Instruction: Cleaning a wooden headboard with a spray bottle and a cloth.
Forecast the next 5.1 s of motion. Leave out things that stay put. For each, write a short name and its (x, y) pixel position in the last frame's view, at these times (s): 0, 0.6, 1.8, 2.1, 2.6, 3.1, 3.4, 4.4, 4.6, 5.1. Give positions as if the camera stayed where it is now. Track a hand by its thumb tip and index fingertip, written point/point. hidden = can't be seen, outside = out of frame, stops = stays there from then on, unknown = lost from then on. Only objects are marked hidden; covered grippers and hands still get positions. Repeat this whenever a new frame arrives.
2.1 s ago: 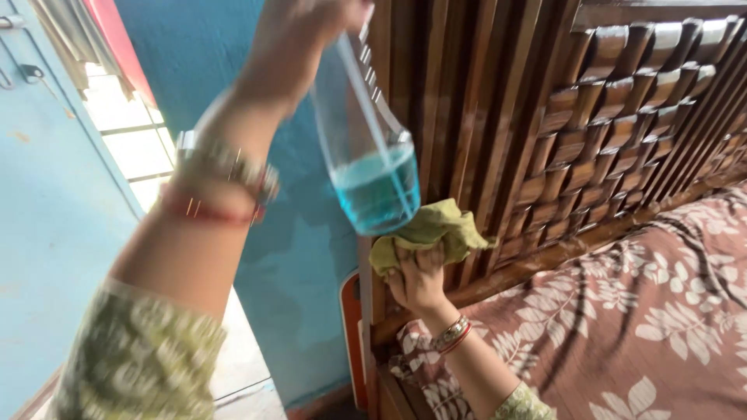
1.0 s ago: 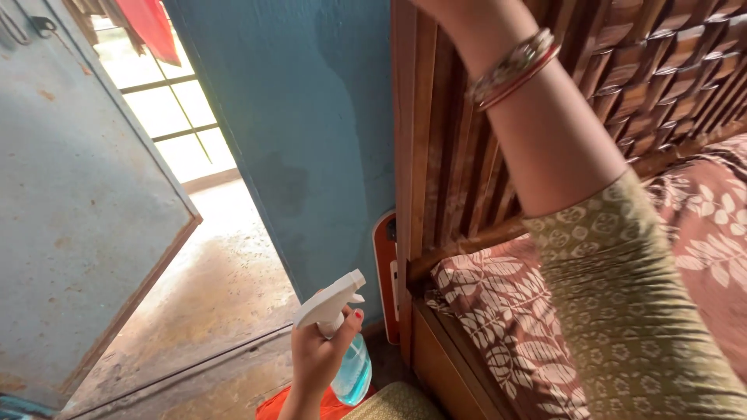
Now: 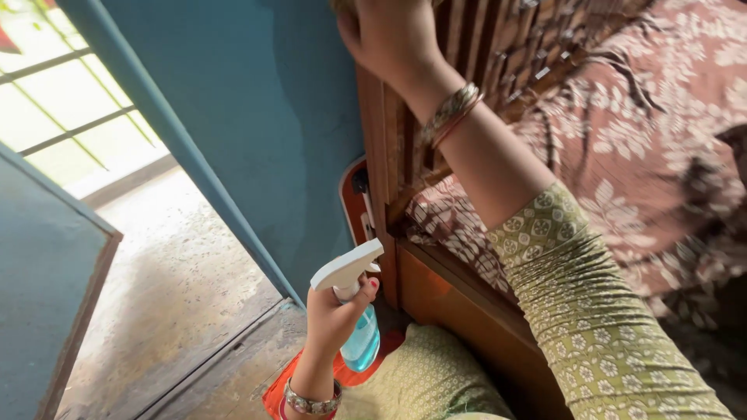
clear spray bottle with white trigger and blue liquid: (355, 313) (403, 310) (442, 329) (446, 315) (451, 316) (437, 318) (440, 319) (432, 306) (436, 305) (431, 312)
olive green cloth: hidden (542, 270) (542, 321) (539, 315) (530, 320) (514, 347) (525, 344) (521, 344) (521, 344) (528, 340)
left hand: (373, 282)/(368, 277) (437, 280)/(437, 271) (479, 317)/(471, 304) (473, 309)/(466, 295) (474, 316)/(472, 300) (456, 316)/(454, 302) (466, 310)/(460, 297) (457, 308)/(461, 290) (454, 312)/(460, 295) (451, 315)/(453, 302)

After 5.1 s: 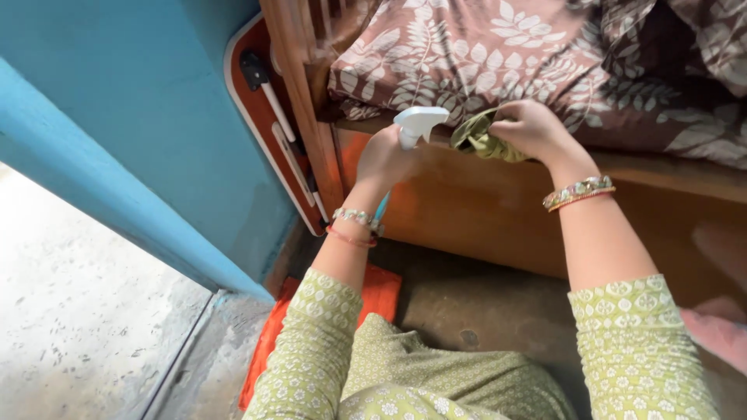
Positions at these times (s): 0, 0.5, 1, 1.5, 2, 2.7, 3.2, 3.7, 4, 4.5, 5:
clear spray bottle with white trigger and blue liquid: (399, 163) (388, 252) (353, 244) (346, 233) (343, 285) (332, 310) stops
olive green cloth: (486, 136) (495, 120) (474, 126) (473, 128) (466, 131) (358, 133) (353, 187) (333, 104) (339, 136) (357, 204) (353, 219)
left hand: (419, 145)/(414, 138) (407, 225)/(402, 206) (367, 221)/(359, 210) (357, 214)/(342, 204) (350, 287)/(332, 263) (342, 340)/(317, 318) stops
right hand: (494, 128)/(495, 128) (469, 152)/(473, 117) (447, 173)/(445, 122) (444, 176)/(443, 125) (442, 174)/(437, 128) (338, 176)/(325, 145) (354, 212)/(349, 200) (315, 143)/(300, 116) (328, 169)/(315, 147) (355, 223)/(347, 216) (353, 237)/(344, 231)

